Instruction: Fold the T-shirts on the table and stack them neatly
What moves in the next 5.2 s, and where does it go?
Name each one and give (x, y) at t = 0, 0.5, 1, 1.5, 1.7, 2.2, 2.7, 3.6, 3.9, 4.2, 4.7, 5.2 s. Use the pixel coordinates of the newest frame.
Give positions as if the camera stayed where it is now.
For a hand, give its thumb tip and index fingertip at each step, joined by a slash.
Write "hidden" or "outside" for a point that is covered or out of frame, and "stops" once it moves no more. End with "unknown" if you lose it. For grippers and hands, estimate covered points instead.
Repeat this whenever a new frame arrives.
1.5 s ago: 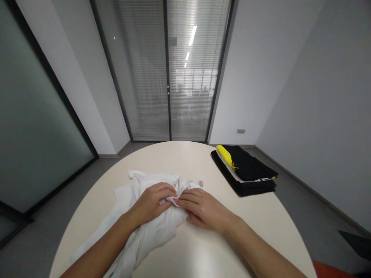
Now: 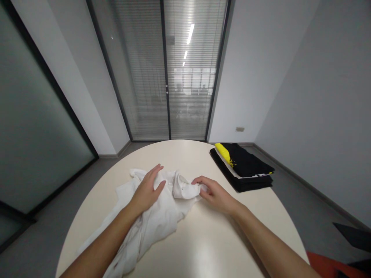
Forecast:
white T-shirt: (155, 215) (155, 207) (162, 221) (187, 227) (181, 228) (183, 228) (169, 209) (161, 195) (164, 192) (164, 191) (164, 193) (166, 180)
left hand: (163, 183)/(163, 171) (152, 173)/(150, 173) (163, 179)/(170, 182) (181, 235)/(192, 205) (173, 195)/(189, 194) (180, 213)/(182, 211) (134, 168)/(132, 164) (140, 173)/(141, 173) (158, 187)/(153, 177) (151, 185)/(157, 178) (151, 184)/(145, 178) (127, 168)/(129, 166)
right hand: (197, 190)/(192, 186) (206, 178)/(202, 173) (214, 179)/(208, 173) (222, 170)/(221, 166) (219, 177)/(223, 167) (230, 165)/(227, 168) (208, 177)/(210, 167) (205, 190)/(199, 188) (199, 187)/(195, 186) (193, 196)/(190, 201) (201, 188)/(198, 183) (215, 169)/(213, 170)

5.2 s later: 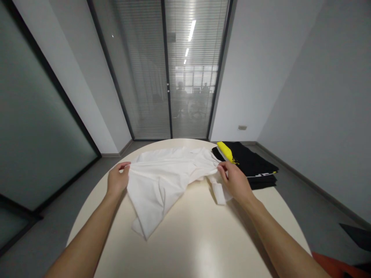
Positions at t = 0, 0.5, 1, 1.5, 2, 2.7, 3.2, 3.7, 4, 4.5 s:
white T-shirt: (168, 179) (171, 177) (173, 169) (174, 172) (175, 173) (177, 175) (178, 184) (185, 209) (185, 209) (180, 211)
left hand: (129, 166)/(132, 164) (157, 178)/(152, 165) (166, 184)/(167, 184) (156, 174)/(155, 171) (154, 176)/(157, 174) (150, 170)/(153, 166) (156, 186)/(161, 188) (175, 204)/(176, 182) (167, 223)/(171, 186) (167, 203)/(161, 205)
right hand: (218, 168)/(216, 169) (206, 183)/(199, 180) (209, 174)/(207, 175) (219, 171)/(215, 167) (213, 177)/(206, 176) (224, 169)/(217, 162) (216, 180)/(209, 179) (208, 197)/(200, 187) (205, 209)/(197, 183) (198, 226)/(199, 224)

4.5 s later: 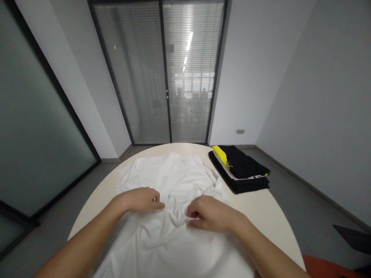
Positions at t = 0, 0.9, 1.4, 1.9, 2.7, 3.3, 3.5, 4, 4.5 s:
white T-shirt: (175, 212) (170, 213) (171, 213) (168, 210) (174, 200) (171, 209) (169, 209) (159, 207) (161, 213)
left hand: (162, 205)/(157, 207) (144, 176)/(137, 172) (174, 180)/(166, 171) (176, 171)/(167, 164) (175, 156)/(172, 153) (163, 182)/(158, 174) (161, 183)/(160, 180) (149, 174)/(149, 177) (168, 189)/(168, 178)
right hand: (192, 226)/(192, 224) (213, 182)/(216, 182) (205, 181)/(206, 166) (191, 196)/(192, 185) (197, 182)/(201, 173) (206, 184)/(211, 178) (210, 189)/(221, 189) (202, 191)/(201, 184) (206, 184)/(203, 164)

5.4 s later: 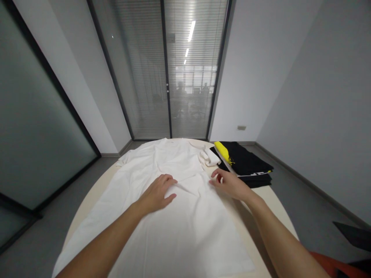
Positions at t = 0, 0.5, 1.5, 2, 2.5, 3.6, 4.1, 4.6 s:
white T-shirt: (163, 215) (161, 205) (166, 204) (161, 203) (149, 197) (151, 188) stops
left hand: (173, 194)/(178, 183) outside/(211, 241) (140, 172)/(134, 166) (151, 172)/(146, 163) (180, 179)/(177, 168) (186, 186)/(186, 170) stops
right hand: (209, 183)/(211, 179) (202, 190)/(200, 183) (201, 189)/(198, 178) (191, 193)/(189, 180) (206, 167)/(206, 159) (209, 144)/(210, 140) (202, 160)/(211, 162) (200, 161)/(198, 160)

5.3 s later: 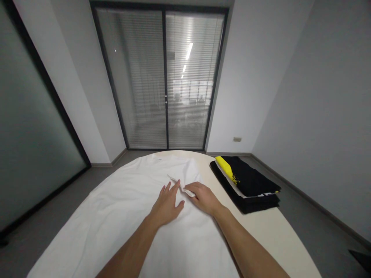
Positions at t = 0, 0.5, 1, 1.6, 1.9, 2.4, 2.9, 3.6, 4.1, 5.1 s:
white T-shirt: (148, 212) (147, 213) (147, 212) (147, 211) (148, 212) (149, 211) (146, 216) (141, 220) (138, 223) (127, 227)
left hand: (181, 202)/(181, 182) (180, 199)/(179, 184) (175, 191)/(176, 186) (178, 196)/(174, 183) (181, 199)/(176, 183) unknown
right hand: (190, 195)/(183, 189) (201, 184)/(199, 178) (197, 185)/(198, 178) (200, 183)/(204, 186) (193, 187)/(193, 179) (193, 187)/(195, 179) (202, 185)/(205, 189) (193, 186)/(196, 178) (177, 204)/(176, 192) (162, 214)/(163, 202)

